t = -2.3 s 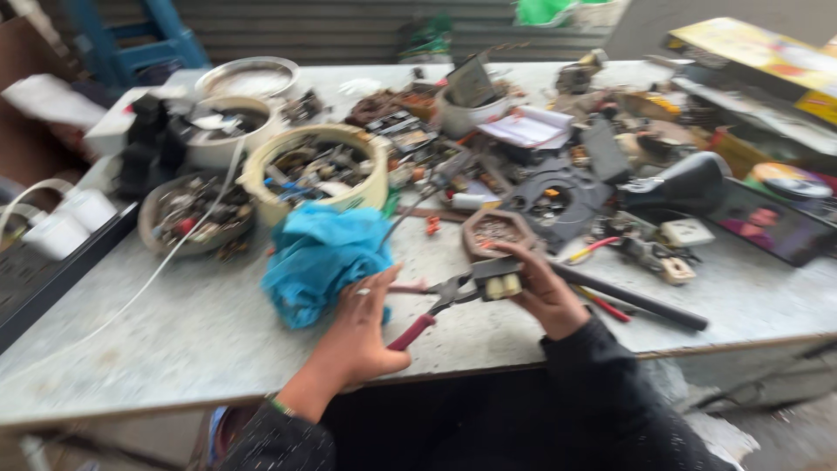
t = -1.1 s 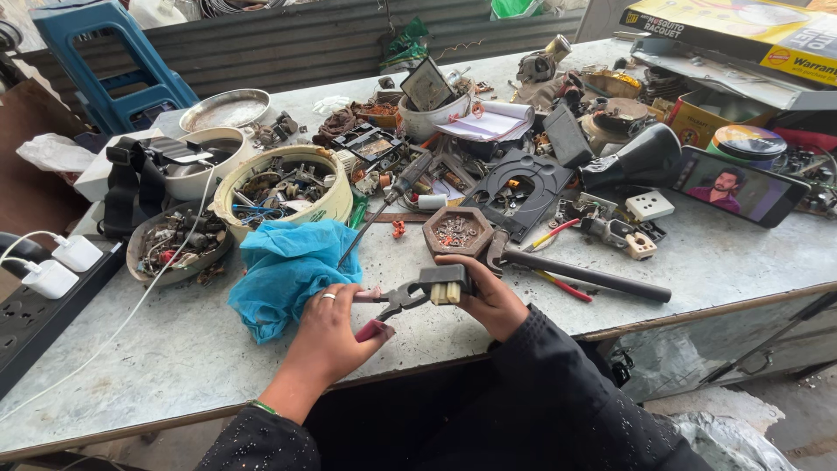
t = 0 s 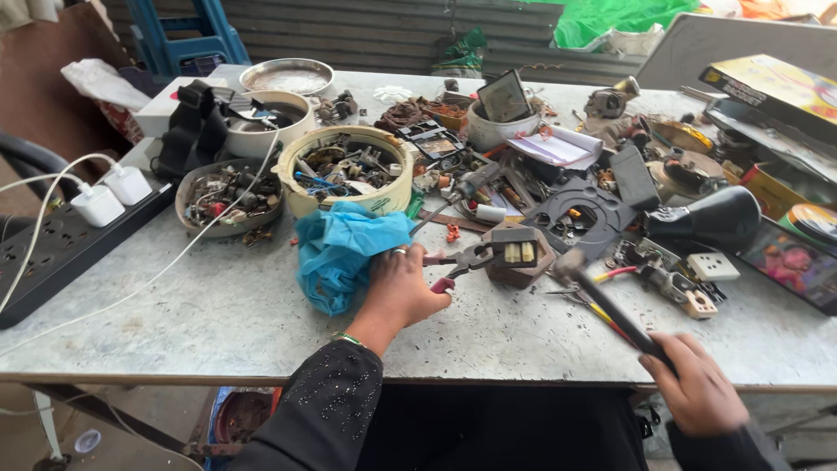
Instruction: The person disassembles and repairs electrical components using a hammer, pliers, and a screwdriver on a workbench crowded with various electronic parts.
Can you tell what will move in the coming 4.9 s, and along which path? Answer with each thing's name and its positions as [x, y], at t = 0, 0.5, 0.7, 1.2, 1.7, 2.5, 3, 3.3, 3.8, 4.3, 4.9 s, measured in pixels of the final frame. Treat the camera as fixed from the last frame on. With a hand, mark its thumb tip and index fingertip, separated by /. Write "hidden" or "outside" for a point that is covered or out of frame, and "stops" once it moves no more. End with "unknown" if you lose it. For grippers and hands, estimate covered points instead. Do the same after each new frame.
pliers with pink and red handles: [458, 262] [459, 259] [461, 260] [453, 260] [497, 235] stops
claw hammer with black handle: [612, 314] [673, 262] [611, 311] [635, 326] [596, 316] [572, 346] [593, 330] [606, 325] [621, 339] stops
black module with cream connector: [514, 246] [519, 237] [524, 234] hidden hidden [435, 109] [529, 260] [527, 362] [528, 370] [536, 390] [514, 348]
left hand: [449, 295]/[419, 249] [453, 290]/[424, 252] [456, 278]/[428, 252] [453, 280]/[434, 255] [461, 232]/[442, 194] [445, 108]/[448, 98] [536, 250]/[543, 223] [541, 357]/[535, 324] [545, 373]/[533, 333] [561, 395]/[557, 349] [542, 363]/[518, 292]
right hand: [644, 356]/[647, 334] [674, 371]/[700, 309] [631, 371]/[643, 315] [661, 382]/[672, 328] [627, 356]/[624, 316] [624, 393]/[615, 357] [638, 368]/[628, 334] [642, 364]/[637, 335] [657, 380]/[652, 350] stops

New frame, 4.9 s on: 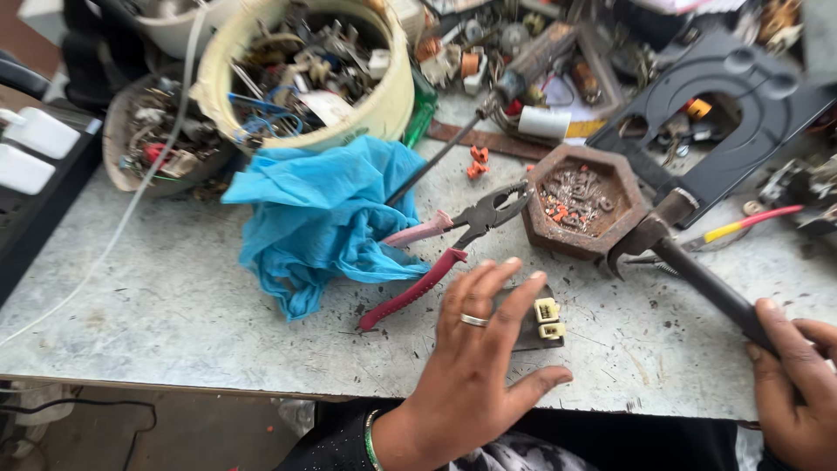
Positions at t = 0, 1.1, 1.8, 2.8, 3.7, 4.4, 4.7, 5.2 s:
pliers with pink and red handles: [455, 235] [360, 294] [381, 294] [366, 357] [347, 411] [364, 392] [357, 403] [377, 405]
claw hammer with black handle: [713, 288] [671, 311] [739, 348] stops
black module with cream connector: [536, 321] [531, 254] [526, 275] [529, 252] [541, 254] [523, 251] [515, 255] [509, 265]
blue cloth: [327, 216] [305, 216] [255, 260] stops
left hand: [563, 375]/[532, 279] [386, 321]/[339, 254] [363, 283]/[354, 254] [347, 335]/[367, 288] [340, 365]/[354, 322] [342, 340]/[366, 305] [353, 344]/[369, 308] [373, 348]/[388, 315]
right hand: [755, 347]/[765, 309] [688, 387]/[703, 322] [496, 329]/[525, 272] [514, 305]/[542, 258] [506, 300]/[542, 239] [488, 306]/[497, 260] [483, 308]/[493, 272] [485, 308]/[516, 254]

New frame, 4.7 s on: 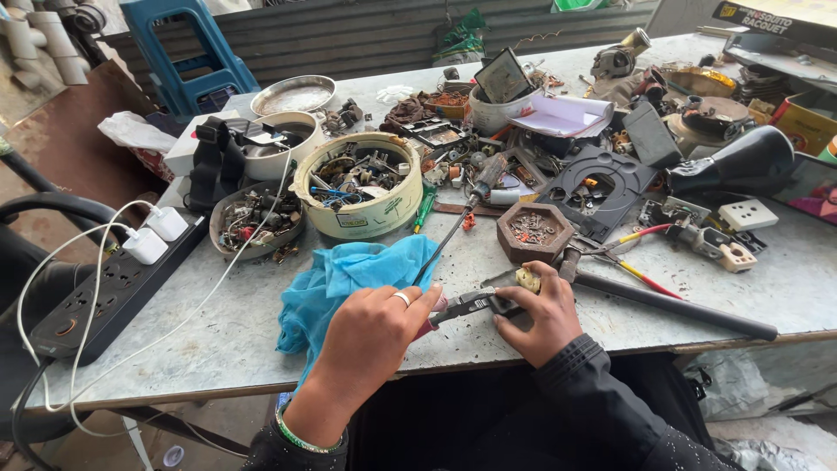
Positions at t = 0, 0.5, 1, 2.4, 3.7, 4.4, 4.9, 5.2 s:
pliers with pink and red handles: [451, 310] [462, 313] [464, 306] [457, 311] [463, 312] [467, 300] stops
claw hammer with black handle: [660, 304] [660, 304] [660, 304] [660, 304] [660, 304] [634, 286] [640, 282] [649, 267]
left hand: [423, 320]/[434, 292] [435, 323]/[445, 298] [428, 316]/[446, 296] [438, 316]/[447, 290] [454, 312]/[410, 316] [439, 275]/[419, 295] [438, 271]/[421, 290] [439, 272]/[427, 289]
right hand: [499, 320]/[502, 292] [501, 314]/[516, 272] [498, 319]/[496, 263] [499, 337]/[488, 281] [506, 331]/[492, 276] [651, 304]/[652, 274] [668, 339]/[661, 308] [659, 353]/[640, 302]

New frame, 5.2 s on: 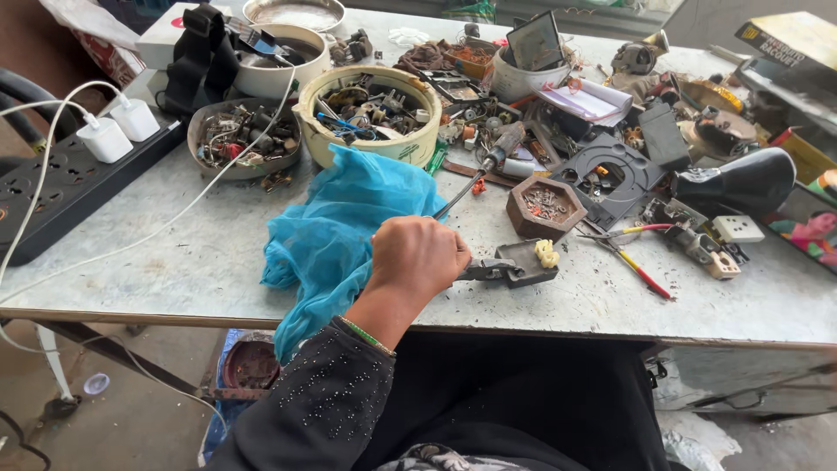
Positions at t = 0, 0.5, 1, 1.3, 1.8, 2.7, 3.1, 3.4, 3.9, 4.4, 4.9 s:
pliers with pink and red handles: [477, 271] [488, 267] [479, 286] [482, 280] [468, 258] [455, 251] [453, 243] [455, 247] [449, 240] [420, 238] [458, 248]
claw hammer with black handle: [655, 273] [693, 244] [621, 294] [634, 286] [624, 275] [745, 366] stops
black module with cream connector: [528, 263] [533, 253] [541, 263] [541, 263] [541, 263] [513, 264] [513, 266] [508, 264] [527, 221] [514, 264] [544, 255]
rusty hexagonal metal dish: [544, 207] [544, 207] [544, 207] [544, 207] [544, 207] [544, 207] [544, 207] [544, 207] [531, 207] [526, 239] [515, 274]
left hand: [448, 239]/[431, 254] [460, 237]/[446, 247] [465, 260]/[452, 267] [476, 258]/[438, 269] [454, 278]/[415, 274] [445, 268]/[401, 277] [443, 262]/[400, 271] [445, 263]/[401, 273] [440, 249]/[395, 251] [414, 247]/[368, 248] [449, 255]/[407, 250]
right hand: [642, 356]/[631, 306] [620, 353]/[617, 296] [639, 353]/[642, 295] [651, 338]/[654, 285] [629, 322]/[627, 281] [515, 291]/[517, 255] [509, 292]/[523, 256] [513, 281]/[517, 237] [521, 244]/[525, 202] [520, 290]/[510, 219] [541, 285]/[538, 216]

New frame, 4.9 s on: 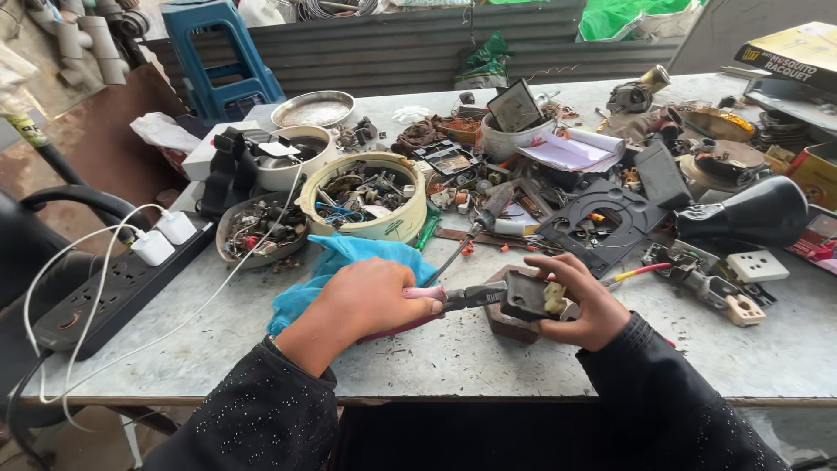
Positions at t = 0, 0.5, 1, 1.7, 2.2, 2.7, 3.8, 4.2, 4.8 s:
pliers with pink and red handles: [447, 301] [471, 296] [483, 295] [474, 295] [484, 270] [477, 296] [475, 288] [476, 279] [474, 292]
black module with cream connector: [531, 298] [537, 299] [521, 294] [526, 288] [537, 276] [522, 291] [554, 286] [545, 288] [546, 287]
blue cloth: [340, 268] [340, 268] [340, 268] [346, 288] [334, 292] stops
left hand: [437, 310]/[401, 308] [460, 306]/[425, 295] [474, 287]/[451, 263] [362, 313]/[347, 291] [352, 288]/[380, 285] [398, 295]/[363, 245] [411, 295]/[439, 262] [419, 294]/[410, 258] [432, 317]/[446, 290]
right hand: [538, 327]/[525, 258] [540, 327]/[516, 272] [512, 315]/[499, 277] [515, 299]/[509, 282] [519, 285]/[518, 267] [512, 294]/[505, 279] [535, 311]/[537, 244] [541, 314]/[548, 255] [537, 312]/[546, 268]

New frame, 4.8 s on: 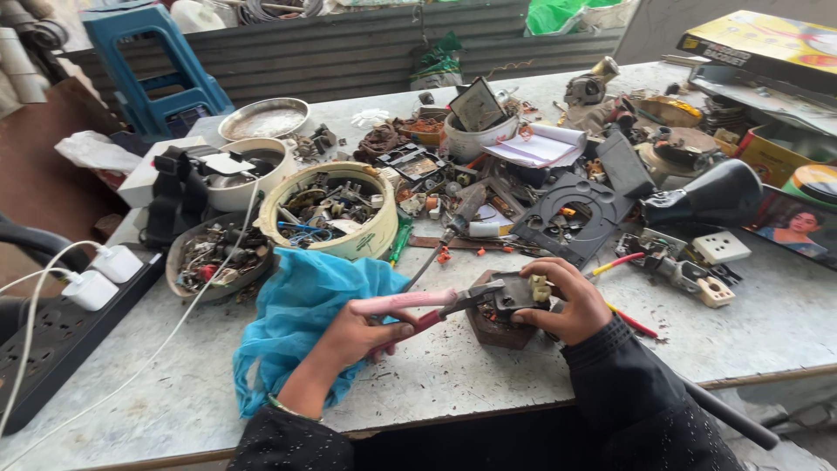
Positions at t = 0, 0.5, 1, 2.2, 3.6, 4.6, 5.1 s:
pliers with pink and red handles: [451, 304] [445, 301] [440, 308] [448, 301] [450, 293] [450, 292] [420, 279]
black module with cream connector: [523, 293] [517, 294] [504, 299] [523, 293] [524, 290] [523, 294] [532, 291]
left hand: [409, 334]/[422, 304] [409, 329]/[414, 323] [408, 328]/[412, 324] [427, 343]/[417, 304] [412, 284]/[429, 296] [433, 284]/[410, 240] [436, 288]/[424, 265]
right hand: [516, 319]/[521, 273] [513, 321]/[519, 275] [490, 326]/[489, 249] [516, 313]/[515, 255] [514, 313]/[514, 255] [509, 319]/[506, 250] [440, 322]/[439, 253]

